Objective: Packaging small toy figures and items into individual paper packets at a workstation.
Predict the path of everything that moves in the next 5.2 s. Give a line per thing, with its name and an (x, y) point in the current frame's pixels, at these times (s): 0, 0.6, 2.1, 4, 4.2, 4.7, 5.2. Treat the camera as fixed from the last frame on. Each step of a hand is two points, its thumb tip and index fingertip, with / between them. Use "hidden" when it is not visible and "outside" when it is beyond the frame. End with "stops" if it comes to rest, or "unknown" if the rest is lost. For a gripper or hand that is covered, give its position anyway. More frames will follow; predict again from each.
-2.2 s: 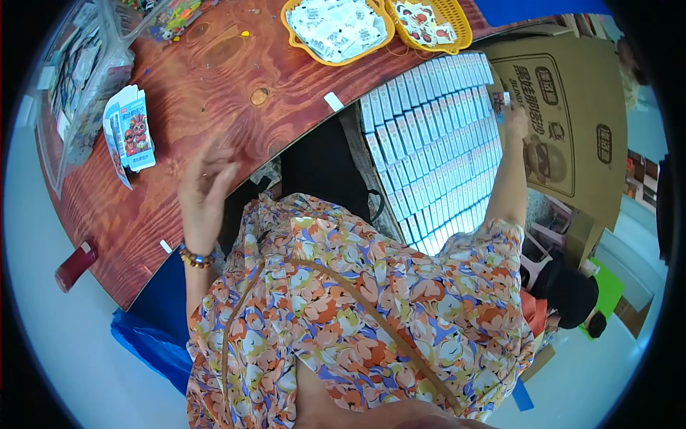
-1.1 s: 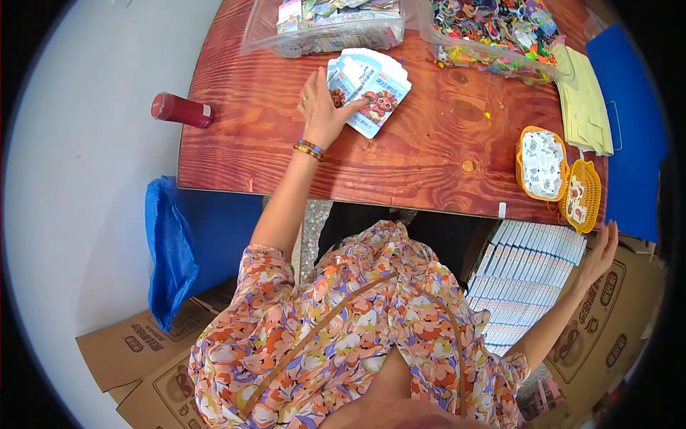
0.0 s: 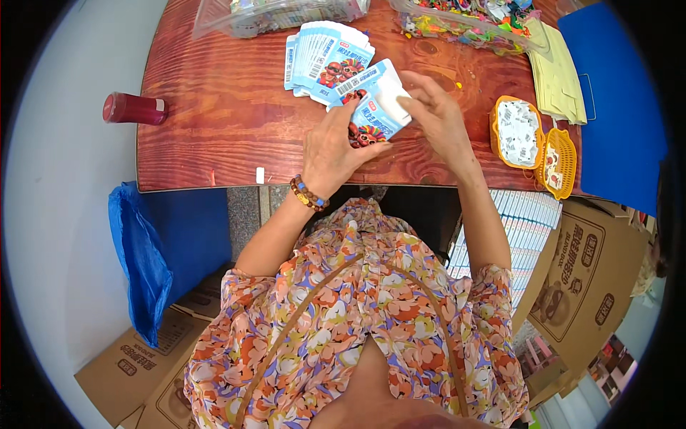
blue cartoon paper box: (373, 113) (381, 127) (397, 160) (274, 98) (285, 104) (289, 93) (352, 90)
silvery plastic packet: hidden hidden hidden outside outside outside (369, 53)
left hand: (383, 146)/(355, 98) (375, 134)/(364, 111) (395, 160)/(382, 113) (318, 112)/(271, 78) (321, 123)/(280, 93) (324, 115)/(282, 85) (371, 117)/(331, 71)
right hand: (405, 103)/(404, 80) (399, 124)/(398, 99) (420, 132)/(408, 120) (326, 2)/outside outside outside (399, 56)/(410, 38)

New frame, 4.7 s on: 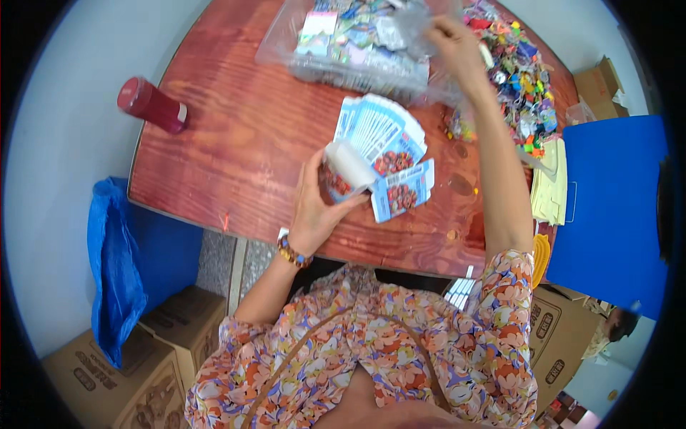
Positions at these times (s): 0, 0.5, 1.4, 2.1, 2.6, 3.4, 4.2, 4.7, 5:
blue cartoon paper box: (345, 172) (402, 186) (413, 194) (425, 177) (438, 178) (448, 195) (453, 215) (452, 234) (450, 235)
silvery plastic packet: (412, 28) (444, 173) (417, 188) hidden hidden hidden hidden hidden hidden
black ring toy: hidden hidden hidden (487, 105) (451, 158) (467, 191) hidden hidden hidden
left hand: (365, 199)/(330, 153) (407, 213)/(387, 161) (408, 223)/(403, 169) (421, 203)/(414, 148) (429, 201)/(435, 149) (436, 218)/(447, 170) (442, 237)/(455, 192) (438, 254)/(452, 209) (437, 256)/(451, 211)
right hand: (427, 36)/(426, 26) (460, 179)/(475, 167) (481, 105)/(481, 101) (486, 105)/(487, 109) (459, 175)/(460, 168) (474, 217)/(473, 204) (470, 237)/(473, 221) (499, 232)/(504, 222) (504, 229)/(504, 229)

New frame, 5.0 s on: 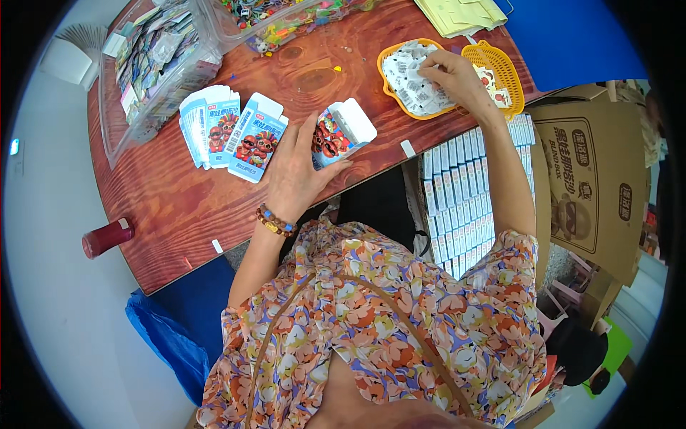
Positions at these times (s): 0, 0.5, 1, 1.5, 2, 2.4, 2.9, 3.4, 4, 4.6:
blue cartoon paper box: (339, 135) (358, 124) (344, 129) (347, 129) (349, 129) (324, 126) (309, 115) (310, 113) (312, 146) (315, 162)
small white sachet: (427, 73) (384, 106) hidden hidden hidden hidden hidden hidden hidden hidden
small cartoon sticker: hidden hidden hidden (492, 82) (461, 74) hidden hidden hidden hidden hidden
left hand: (347, 164)/(315, 114) (360, 155)/(332, 102) (355, 156)/(322, 106) unknown
right hand: (421, 76)/(424, 75) (394, 95)/(395, 98) (467, 67)/(464, 55) (494, 75)/(498, 79) (469, 67)/(467, 67) (340, 107)/(335, 104) (325, 134)/(326, 104) (322, 137)/(319, 107) (335, 132)/(321, 115) (334, 140)/(320, 127)

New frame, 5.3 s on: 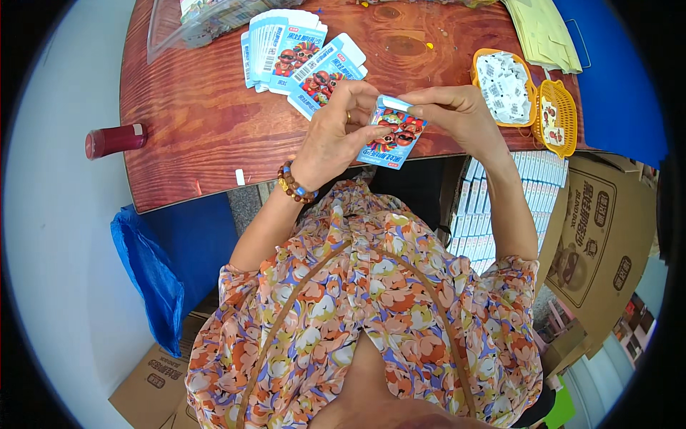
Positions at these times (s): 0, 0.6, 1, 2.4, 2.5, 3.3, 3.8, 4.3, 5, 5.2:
blue cartoon paper box: (393, 133) (392, 138) (397, 142) (544, 187) hidden hidden hidden hidden hidden hidden
blue cartoon paper box: (325, 78) (325, 78) (325, 78) (325, 78) (325, 78) (347, 109) (353, 111) (352, 88) (352, 119) (354, 124)
left hand: (387, 130)/(372, 96) (389, 131)/(383, 93) (390, 133)/(391, 104) (292, 120)/(287, 92) (268, 112)/(260, 89) (326, 107)/(320, 96) (355, 140)/(327, 85) (364, 119)/(329, 85) (348, 124)/(340, 86) (352, 129)/(343, 91)
right hand: (413, 111)/(402, 99) (415, 131)/(405, 107) (420, 137)/(415, 113) (549, 184)/(553, 185) (550, 185)/(553, 182) (458, 97)/(451, 67) (371, 87)/(354, 61) (369, 108)/(380, 80) (379, 99)/(371, 88) (384, 88)/(374, 79)

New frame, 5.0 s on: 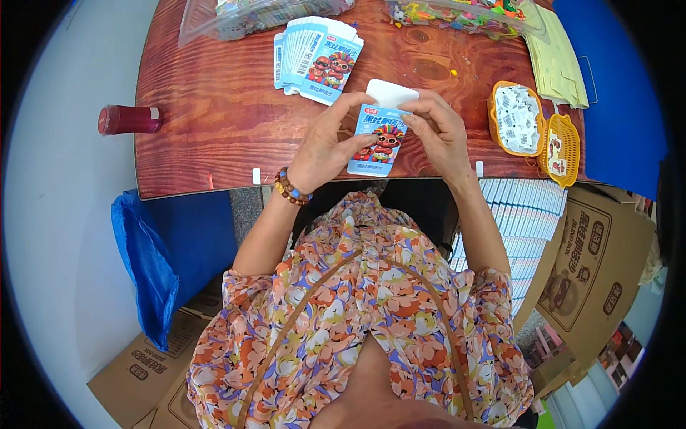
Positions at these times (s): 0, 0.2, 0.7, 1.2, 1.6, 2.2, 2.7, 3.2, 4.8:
blue cartoon paper box: (379, 134) (382, 139) (390, 155) (389, 156) (389, 155) (395, 159) (388, 156) (359, 99) (328, 76)
left hand: (374, 139)/(372, 102) (379, 144)/(375, 107) (388, 155)/(375, 110) (387, 156)/(373, 108) (391, 155)/(385, 110) (393, 156)/(392, 115) (387, 145)/(380, 118) (380, 130)/(323, 66) (344, 100)/(302, 58)
right hand: (406, 119)/(400, 107) (415, 109)/(406, 100) (412, 120)/(398, 112) (410, 126)/(401, 114) (409, 140)/(399, 114) (416, 137)/(407, 120) (412, 135)/(403, 123) (365, 95)/(351, 103) (361, 25)/(355, 19)

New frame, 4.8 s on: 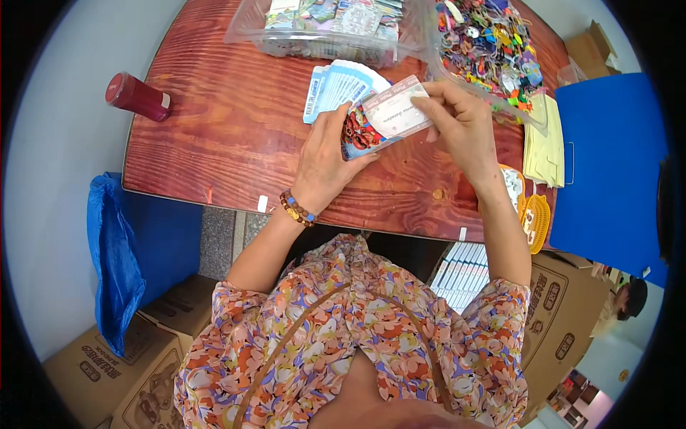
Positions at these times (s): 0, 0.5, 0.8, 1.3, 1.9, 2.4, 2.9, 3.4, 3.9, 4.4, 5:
blue cartoon paper box: (367, 131) (393, 140) (408, 136) (412, 146) (425, 140) (421, 145) (421, 148) (410, 150) stops
pink and white card packet: (398, 108) (406, 131) (415, 127) (419, 138) hidden hidden (427, 142) (415, 145) (408, 141) (406, 140) (411, 145)
small green toy: hidden hidden hidden (502, 100) (449, 129) (439, 139) hidden hidden hidden hidden hidden
left hand: (371, 155)/(348, 105) (389, 166)/(377, 111) (396, 163)/(390, 110) (404, 173)/(400, 119) (414, 164)/(417, 112) (413, 170)/(415, 116) (413, 176)/(411, 123) (402, 180)/(395, 120) (395, 174)/(388, 113) (394, 176)/(388, 115) (398, 181)/(390, 119)
right hand: (420, 100)/(414, 90) (436, 143)/(433, 123) (457, 129)/(450, 112) (516, 107)/(512, 99) (460, 136)/(460, 125) (442, 145)/(441, 129) (495, 90)/(493, 80) (458, 70)/(456, 68) (445, 73)/(446, 72) (446, 80)/(451, 83) (447, 70)/(451, 73)

